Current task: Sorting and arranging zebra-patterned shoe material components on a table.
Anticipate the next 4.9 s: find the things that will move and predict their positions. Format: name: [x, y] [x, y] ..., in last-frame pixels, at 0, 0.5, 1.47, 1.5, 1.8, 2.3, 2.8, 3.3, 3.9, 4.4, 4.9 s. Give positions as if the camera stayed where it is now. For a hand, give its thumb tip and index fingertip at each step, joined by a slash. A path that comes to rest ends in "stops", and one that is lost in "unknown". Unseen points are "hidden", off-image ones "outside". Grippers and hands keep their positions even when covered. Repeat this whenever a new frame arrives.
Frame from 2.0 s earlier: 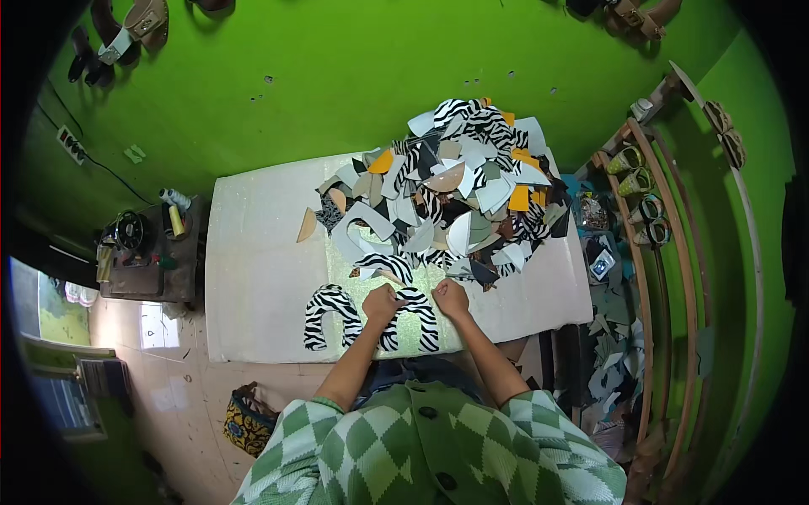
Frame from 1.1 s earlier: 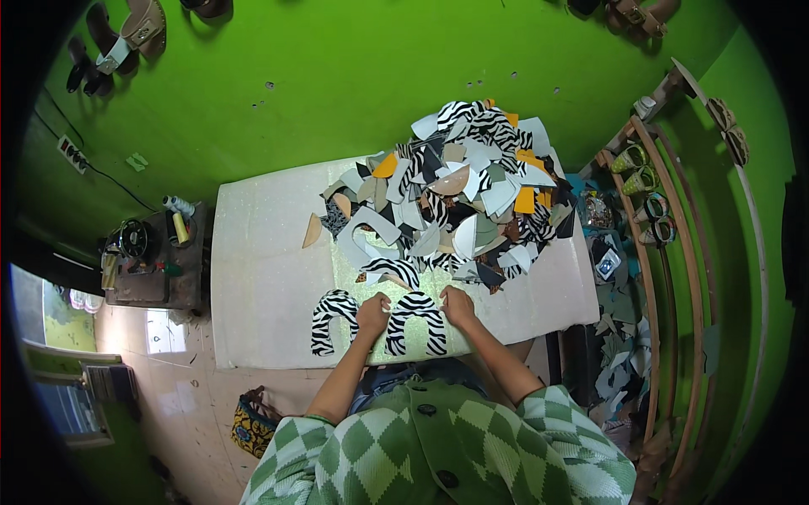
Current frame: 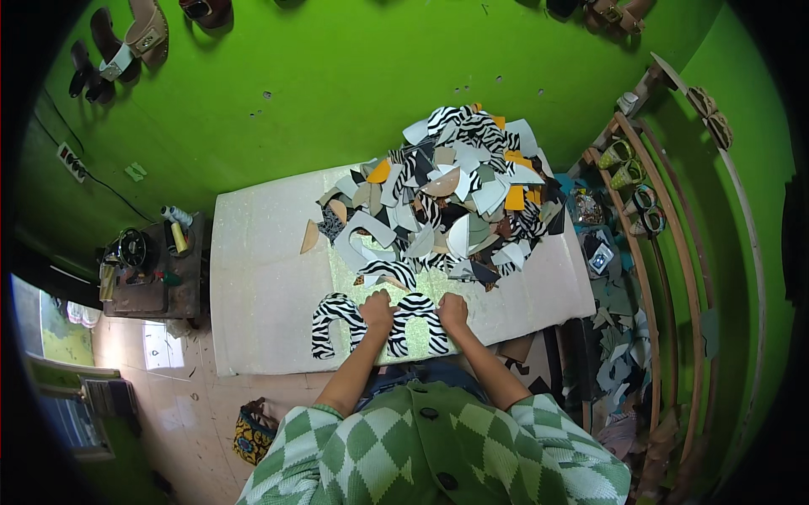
zebra-print U-shaped piece: [415, 304] [416, 304] [361, 295] [358, 295] [337, 306] stops
left hand: [396, 310]/[387, 303] [399, 316]/[390, 309] [349, 300]/[349, 298] [342, 301]/[342, 299] [320, 314]/[318, 313] [324, 313]/[315, 308] [336, 331]/[315, 313] [343, 322]/[323, 306] [408, 259]/[406, 240] [454, 157]/[451, 137] [469, 145]/[454, 123]
right hand: [435, 312]/[442, 306] [430, 316]/[439, 309] [392, 299]/[393, 302] [385, 301]/[387, 305] [361, 313]/[365, 315] [363, 309]/[370, 305] [357, 329]/[369, 308] [375, 316]/[387, 302] [481, 248]/[486, 234] [482, 151]/[497, 123] [485, 133]/[492, 120]

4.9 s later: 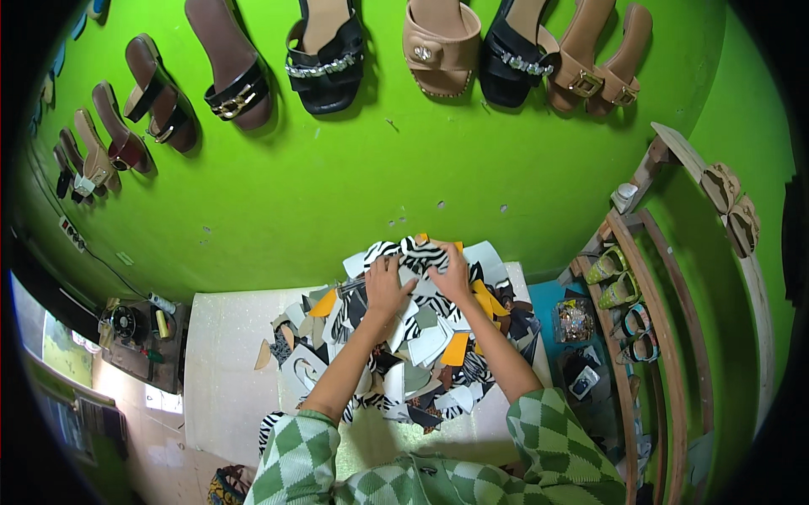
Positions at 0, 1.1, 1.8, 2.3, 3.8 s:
zebra-print U-shaped piece: [383, 251] [353, 249] [338, 351] [341, 434] [361, 435]
zebra-print squarish U-shaped piece: [425, 254] [419, 260] [381, 323] [361, 410] hidden
left hand: [415, 282]/[397, 258] [359, 262]/[358, 259] [325, 353]/[349, 355] [340, 423]/[352, 427] [325, 399]/[320, 390]
right hand: [434, 267]/[443, 250] [431, 273]/[424, 248] [404, 342]/[402, 337] [372, 428]/[389, 406] [369, 422]/[369, 409]

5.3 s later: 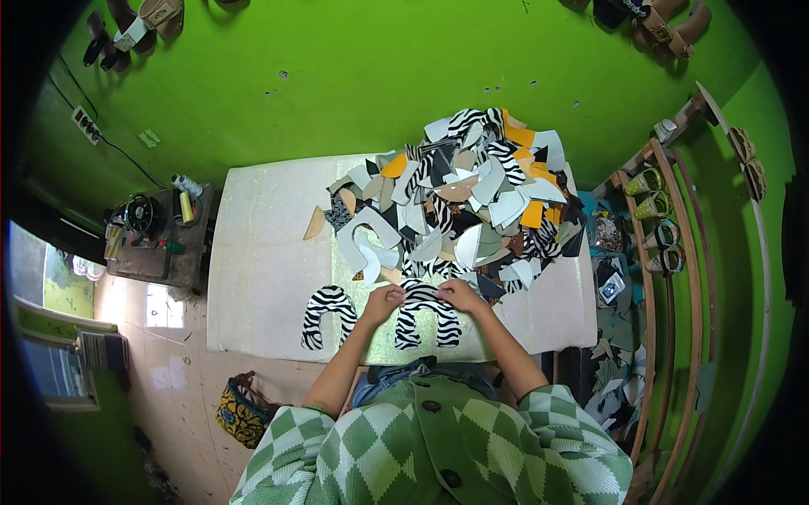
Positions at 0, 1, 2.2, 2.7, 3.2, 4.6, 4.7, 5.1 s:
left hand: [404, 300]/[403, 296] [404, 302]/[399, 295] [406, 311]/[413, 300] [414, 330]/[420, 309] [415, 329]/[417, 306] [405, 325]/[411, 307] stops
right hand: [434, 297]/[438, 297] [441, 304]/[443, 296] [442, 306]/[437, 300] [436, 324]/[433, 307] [439, 322]/[431, 305] [435, 318]/[422, 303] [438, 319]/[422, 304] [463, 314]/[451, 299]

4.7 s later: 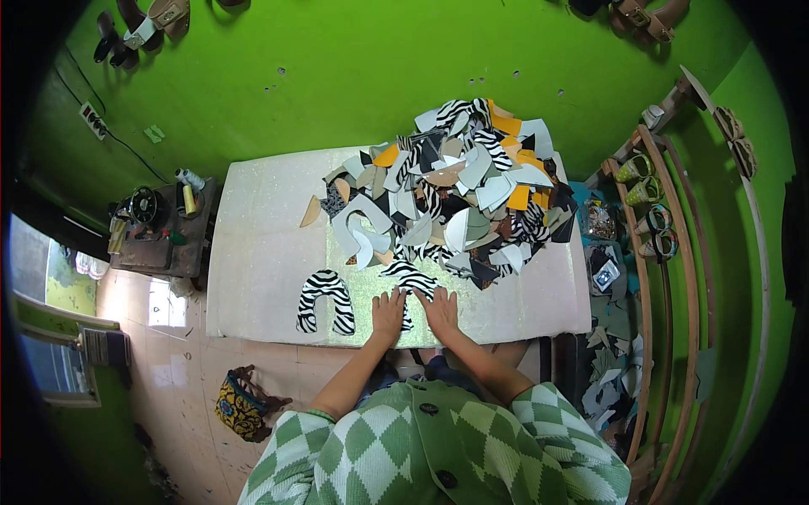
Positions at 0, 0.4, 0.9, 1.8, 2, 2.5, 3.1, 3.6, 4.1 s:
zebra-print U-shaped piece: [415, 289] [424, 286] [420, 283] [411, 277] [393, 273] [334, 280] [337, 280] [325, 282] [327, 282]
left hand: [397, 310]/[403, 291] [400, 309]/[407, 290] [402, 310]/[403, 288] [390, 286]/[387, 279] [369, 281]/[369, 279] [316, 284]/[314, 283] [318, 290]/[311, 285] [351, 285]/[349, 275] [394, 281]/[394, 273]
right hand: [431, 304]/[416, 289] [457, 300]/[444, 285] [430, 292]/[436, 280] [429, 283]/[430, 276] [415, 282]/[415, 278] [355, 286]/[356, 286] [359, 289]/[362, 287] [415, 274]/[424, 259] [422, 278]/[426, 273]

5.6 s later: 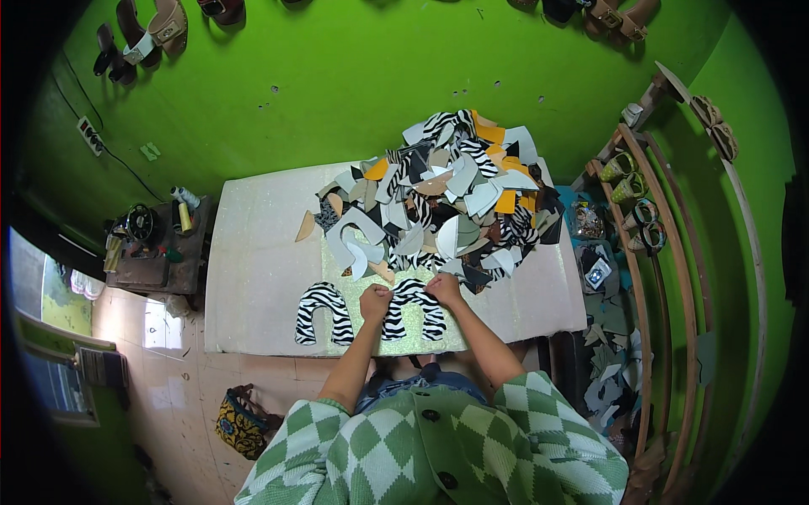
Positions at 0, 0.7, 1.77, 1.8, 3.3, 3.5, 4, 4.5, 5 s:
zebra-print curved piece: [411, 289] [410, 291] [412, 290] [412, 289] [413, 290] [411, 290] [411, 290] [403, 287] [349, 295]
left hand: [392, 294]/[386, 292] [392, 299]/[391, 294] [397, 316]/[399, 296] [398, 317]/[399, 296] [405, 309]/[402, 291] [387, 312]/[386, 295] [396, 317]/[386, 296] [379, 293]/[381, 296] [327, 301]/[329, 301]
right hand: [423, 290]/[430, 288] [425, 293]/[425, 289] [434, 303]/[427, 295] [435, 303]/[428, 295] [439, 305]/[430, 292] [440, 305]/[431, 293] [426, 299]/[433, 287] [422, 293]/[422, 288] [372, 297]/[371, 299]

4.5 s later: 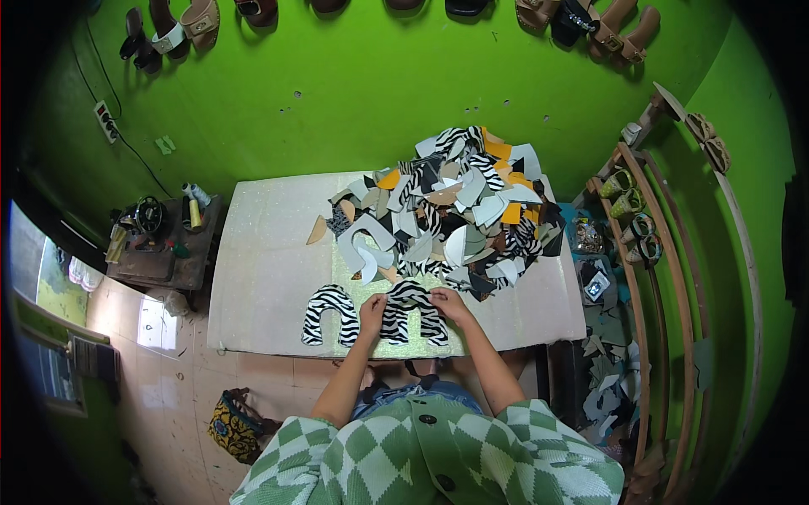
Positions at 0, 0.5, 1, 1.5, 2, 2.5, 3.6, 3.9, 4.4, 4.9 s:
zebra-print curved piece: [410, 293] [357, 299] [334, 297] [336, 296] [330, 297] stops
zebra-print curved strip: hidden hidden hidden hidden [426, 269] [410, 259] [417, 295] [412, 303] stops
left hand: [386, 297]/[388, 301] [335, 303]/[336, 304] [313, 302]/[312, 303] [324, 310]/[320, 299] [405, 327]/[402, 305] [405, 329]/[402, 313] [403, 323]/[392, 307] [401, 330]/[394, 309] stops
right hand: [428, 300]/[428, 294] [379, 302]/[378, 304] [356, 305]/[358, 302] [382, 312]/[382, 302] [436, 325]/[439, 310] [423, 271]/[410, 252] [423, 300]/[417, 288] [421, 309]/[417, 297] [415, 306]/[414, 293] [415, 305]/[415, 294]

